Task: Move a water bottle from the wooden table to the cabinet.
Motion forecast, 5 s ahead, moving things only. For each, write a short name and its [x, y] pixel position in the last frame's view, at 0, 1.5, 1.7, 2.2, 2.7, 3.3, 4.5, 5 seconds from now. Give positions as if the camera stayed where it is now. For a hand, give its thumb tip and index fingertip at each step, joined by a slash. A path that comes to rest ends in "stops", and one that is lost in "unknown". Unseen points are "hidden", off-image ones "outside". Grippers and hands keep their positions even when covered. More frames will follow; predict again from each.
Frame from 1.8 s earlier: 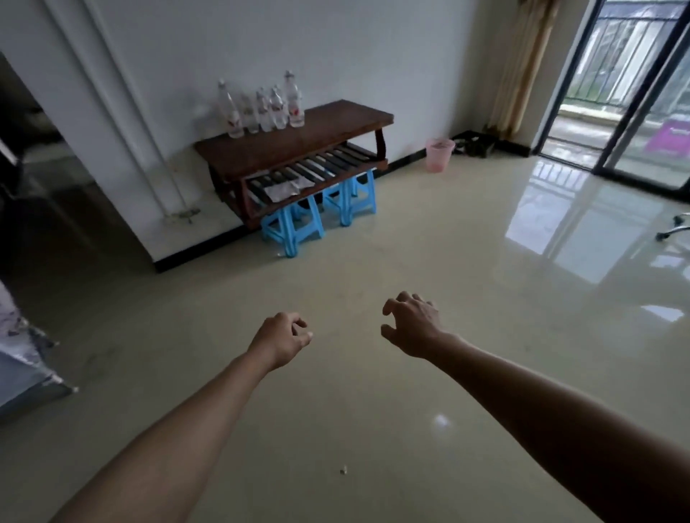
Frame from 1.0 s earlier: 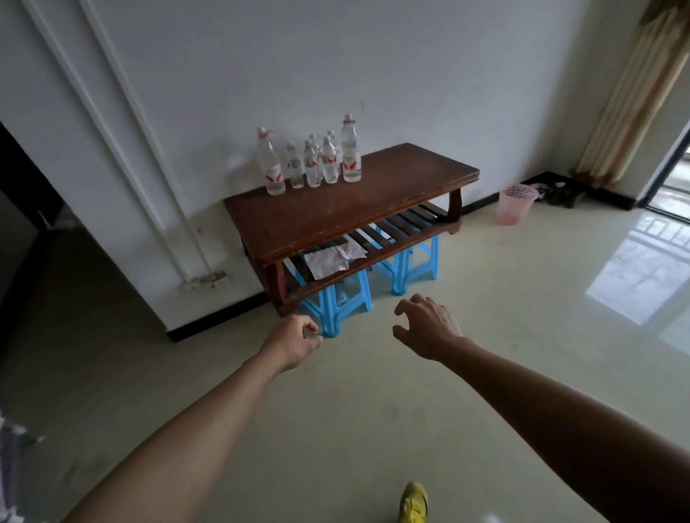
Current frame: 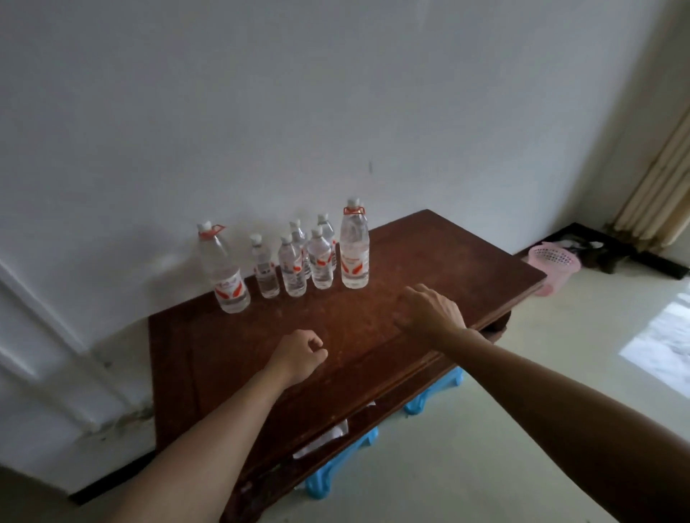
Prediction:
large clear water bottle with red handle: [355, 248] [384, 240] [394, 246] [388, 264] [346, 360] outside hidden hidden
left hand: [326, 350]/[322, 348] [355, 244]/[352, 255] [365, 242]/[361, 253] [358, 262]/[351, 274] [326, 396]/[318, 422] unknown
right hand: [395, 307]/[399, 298] [403, 200]/[407, 205] [415, 212]/[420, 215] [409, 226]/[415, 227] [353, 296]/[357, 289] outside unknown

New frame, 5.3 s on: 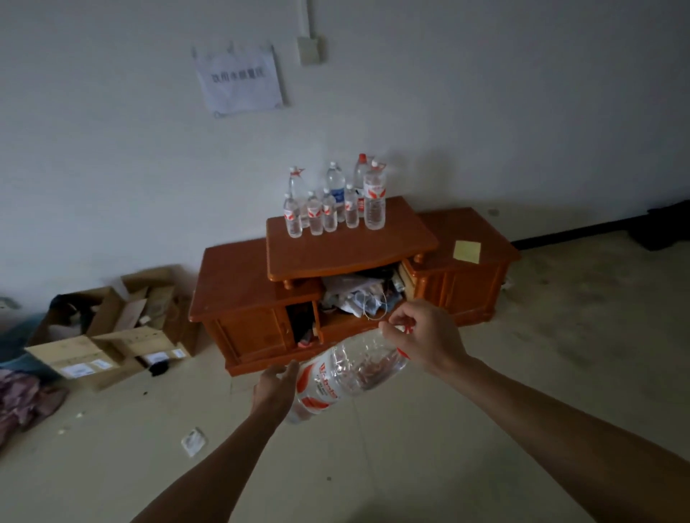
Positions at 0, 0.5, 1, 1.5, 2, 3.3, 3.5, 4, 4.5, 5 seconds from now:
large clear water bottle with red handle: [345, 370] [317, 251] [315, 213] [314, 209] [307, 211] hidden hidden hidden hidden hidden
left hand: [296, 360]/[293, 369] [286, 249]/[287, 263] [293, 219]/[292, 228] [298, 216]/[298, 225] [299, 225]/[301, 229] [190, 300]/[184, 309] [166, 389]/[157, 404] outside unknown
right hand: [382, 327]/[394, 329] [339, 219]/[345, 221] [328, 186]/[334, 188] [319, 185]/[324, 187] [305, 189]/[310, 190] [201, 261]/[188, 264] [166, 334]/[145, 341] outside unknown

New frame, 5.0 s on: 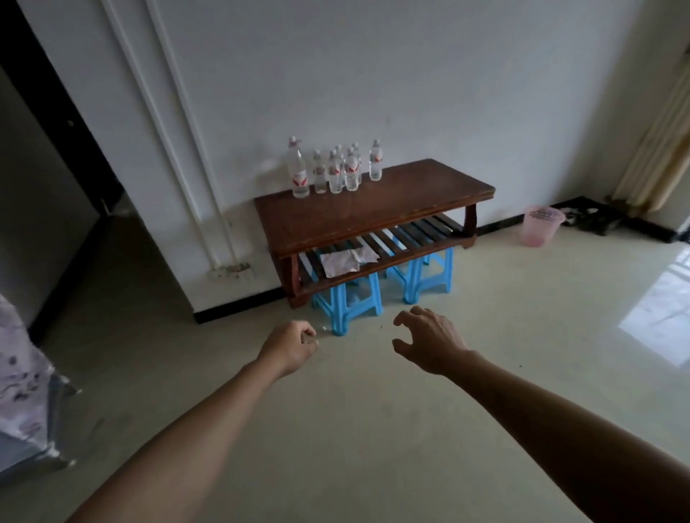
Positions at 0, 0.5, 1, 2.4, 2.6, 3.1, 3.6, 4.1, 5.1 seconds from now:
large clear water bottle with red handle: [298, 169] [298, 169] [298, 169] [301, 160] [312, 175] [321, 185] [284, 201] [231, 273] outside
left hand: [318, 345]/[317, 342] [338, 235]/[336, 235] [312, 198]/[311, 200] [285, 178]/[285, 183] [295, 172]/[297, 178] [308, 178]/[303, 184] [265, 195]/[261, 203] [211, 279]/[209, 300] outside
right hand: [392, 342]/[395, 321] [382, 230]/[383, 221] [347, 185]/[348, 183] [301, 144]/[305, 145] [312, 149]/[316, 150] [329, 165]/[332, 164] [294, 173]/[297, 174] [233, 228]/[229, 226] outside

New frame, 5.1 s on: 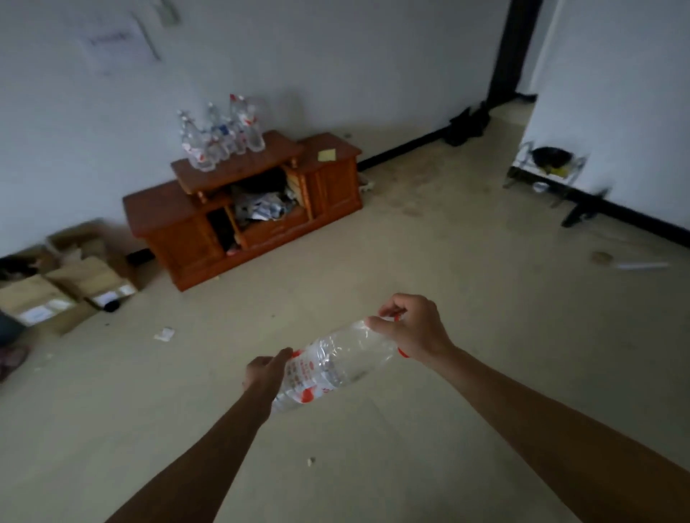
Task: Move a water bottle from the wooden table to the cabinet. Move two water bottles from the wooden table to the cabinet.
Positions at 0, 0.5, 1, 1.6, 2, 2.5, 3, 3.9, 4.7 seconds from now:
large clear water bottle with red handle: [332, 362] [268, 221] [267, 149] [230, 114] [212, 102] [215, 110] [218, 121] [201, 104] hidden
left hand: [293, 350]/[292, 368] [245, 241]/[247, 254] [251, 171]/[252, 178] [217, 143]/[218, 149] [203, 128]/[203, 137] [210, 138]/[210, 144] [219, 149]/[222, 153] [171, 141]/[170, 146] [166, 198]/[164, 208]
right hand: [367, 320]/[381, 319] [288, 206]/[300, 206] [281, 143]/[288, 143] [239, 115]/[244, 115] [221, 100]/[225, 99] [221, 109]/[224, 109] [218, 116]/[219, 115] [168, 108]/[170, 108] [142, 179]/[129, 186]

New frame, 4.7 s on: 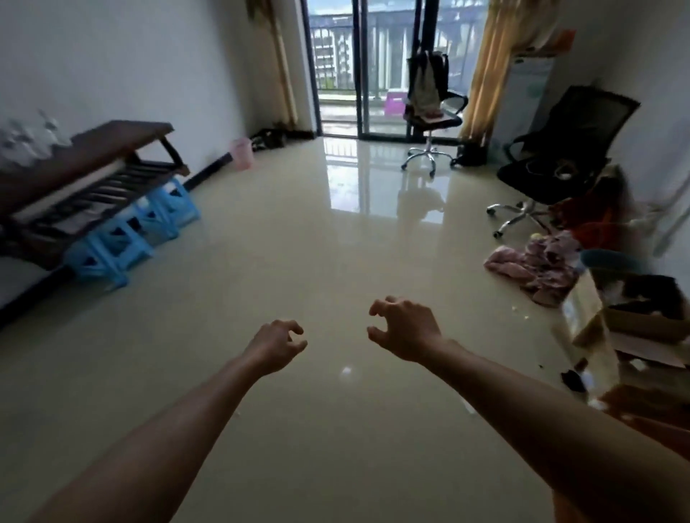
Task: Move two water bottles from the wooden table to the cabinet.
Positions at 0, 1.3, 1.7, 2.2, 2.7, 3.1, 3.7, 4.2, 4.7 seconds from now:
small water bottle with white cap: hidden [12, 146] [12, 146] [12, 146] [12, 146] [12, 146] [15, 143] [17, 143] outside
left hand: [307, 342]/[303, 336] [72, 197]/[69, 200] [53, 166]/[51, 168] [24, 148]/[22, 150] outside outside outside outside outside
right hand: [364, 326]/[367, 308] [105, 179]/[106, 176] [81, 152]/[83, 150] [51, 132]/[52, 131] [13, 120]/[14, 118] outside outside/[3, 123] outside outside

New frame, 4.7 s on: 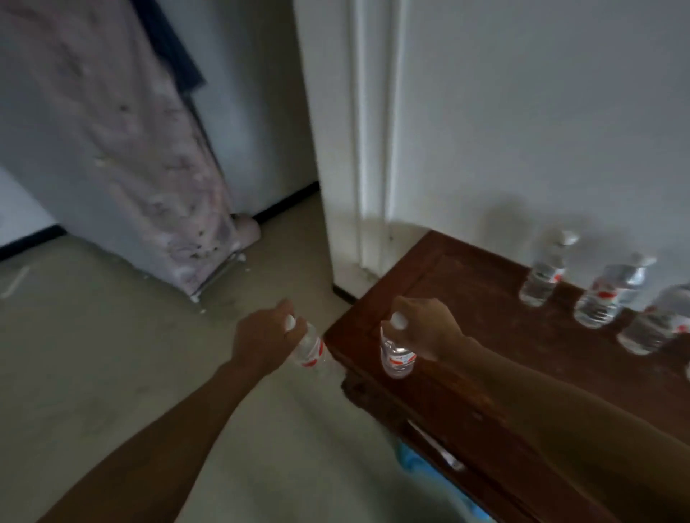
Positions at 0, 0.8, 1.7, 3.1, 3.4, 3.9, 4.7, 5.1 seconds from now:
small water bottle with white cap: [305, 344] outside hidden hidden hidden hidden hidden hidden
small water bottle with white cap: [397, 349] outside hidden hidden hidden hidden hidden hidden
left hand: [303, 323]/[289, 315] outside unknown
right hand: [381, 321]/[399, 317] outside unknown

